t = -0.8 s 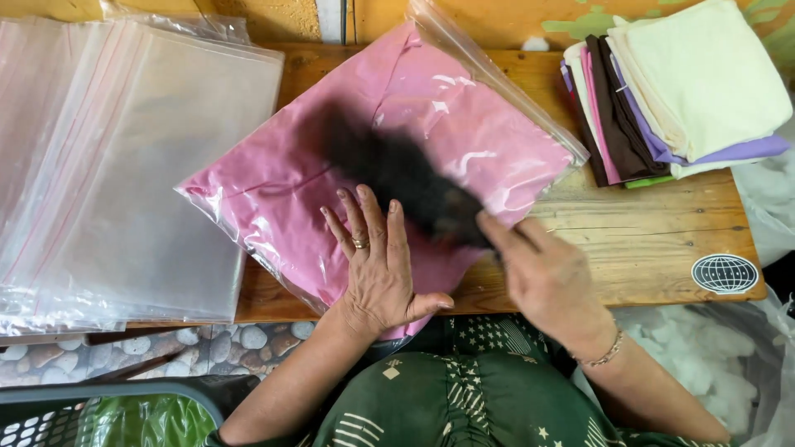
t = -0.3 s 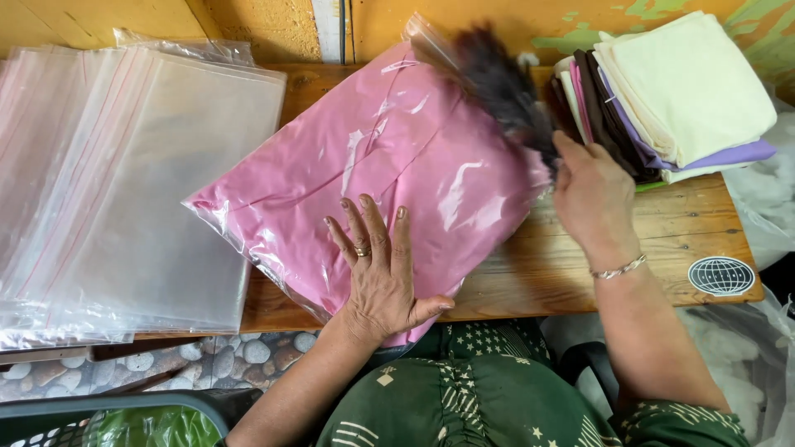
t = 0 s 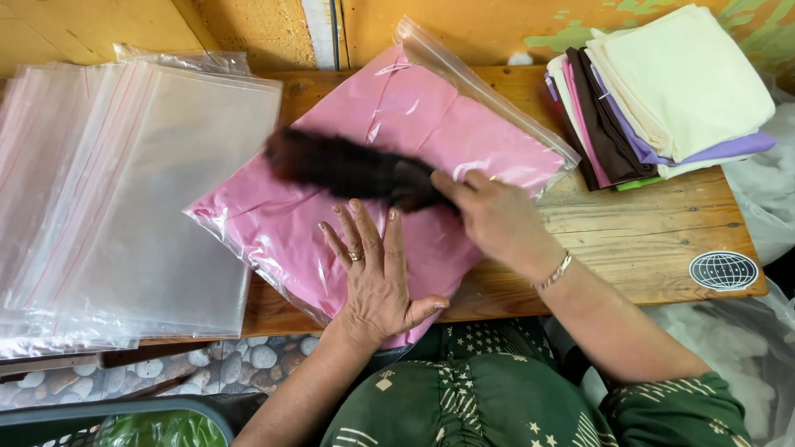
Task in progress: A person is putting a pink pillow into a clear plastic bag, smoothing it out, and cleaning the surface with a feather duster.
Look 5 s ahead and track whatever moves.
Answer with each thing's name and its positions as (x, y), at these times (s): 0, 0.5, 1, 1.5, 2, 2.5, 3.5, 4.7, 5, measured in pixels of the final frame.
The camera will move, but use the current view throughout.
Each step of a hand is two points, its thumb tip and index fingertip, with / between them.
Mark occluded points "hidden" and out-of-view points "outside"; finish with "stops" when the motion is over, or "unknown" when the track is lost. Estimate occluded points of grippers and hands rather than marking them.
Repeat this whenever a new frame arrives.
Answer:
pink pillow in clear plastic bag: (379, 186) (384, 188) (375, 198) (384, 199) (377, 193) (393, 192) (392, 226) (413, 225) (396, 228)
dark feather duster: (366, 174) (413, 182) (531, 160) (554, 155) (476, 207) (601, 155) (686, 128) (385, 199) (460, 103)
left hand: (448, 302)/(391, 215) (450, 302)/(399, 212) (454, 303)/(398, 211) (475, 318)/(433, 226) (459, 306)/(431, 243) (409, 246)/(410, 234) (311, 165)/(318, 155) (414, 257)/(379, 215) (424, 270)/(360, 200)
right hand: (464, 198)/(442, 172) (511, 251)/(489, 220) (580, 237)/(571, 206) (600, 219)/(596, 199) (572, 275)/(555, 251) (644, 229)/(644, 203) (686, 229)/(694, 217) (493, 228)/(470, 214) (516, 142)/(509, 129)

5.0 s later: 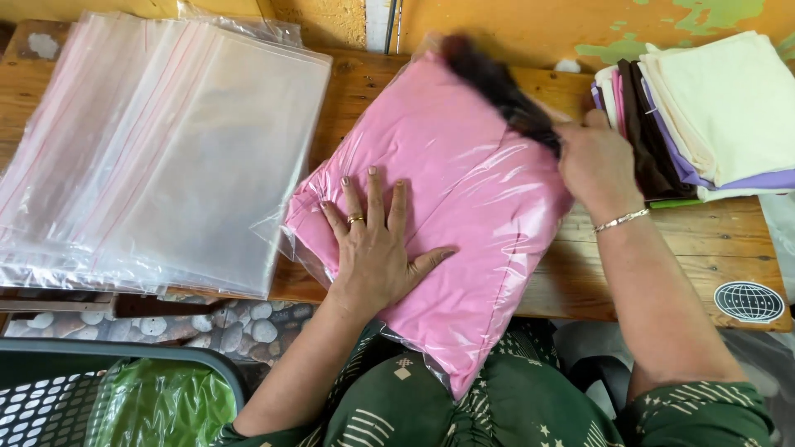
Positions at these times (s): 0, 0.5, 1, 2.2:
pink pillow in clear plastic bag: (432, 211) (443, 205) (441, 222) (448, 199)
dark feather duster: (507, 99) (458, 173) (613, 130) (576, 151)
left hand: (456, 256)/(400, 179) (451, 251)/(395, 191) (443, 263)/(395, 210) (375, 192)/(293, 154)
right hand: (558, 145)/(552, 131) (549, 232)/(530, 209) (650, 201)/(646, 168) (553, 212)/(567, 166)

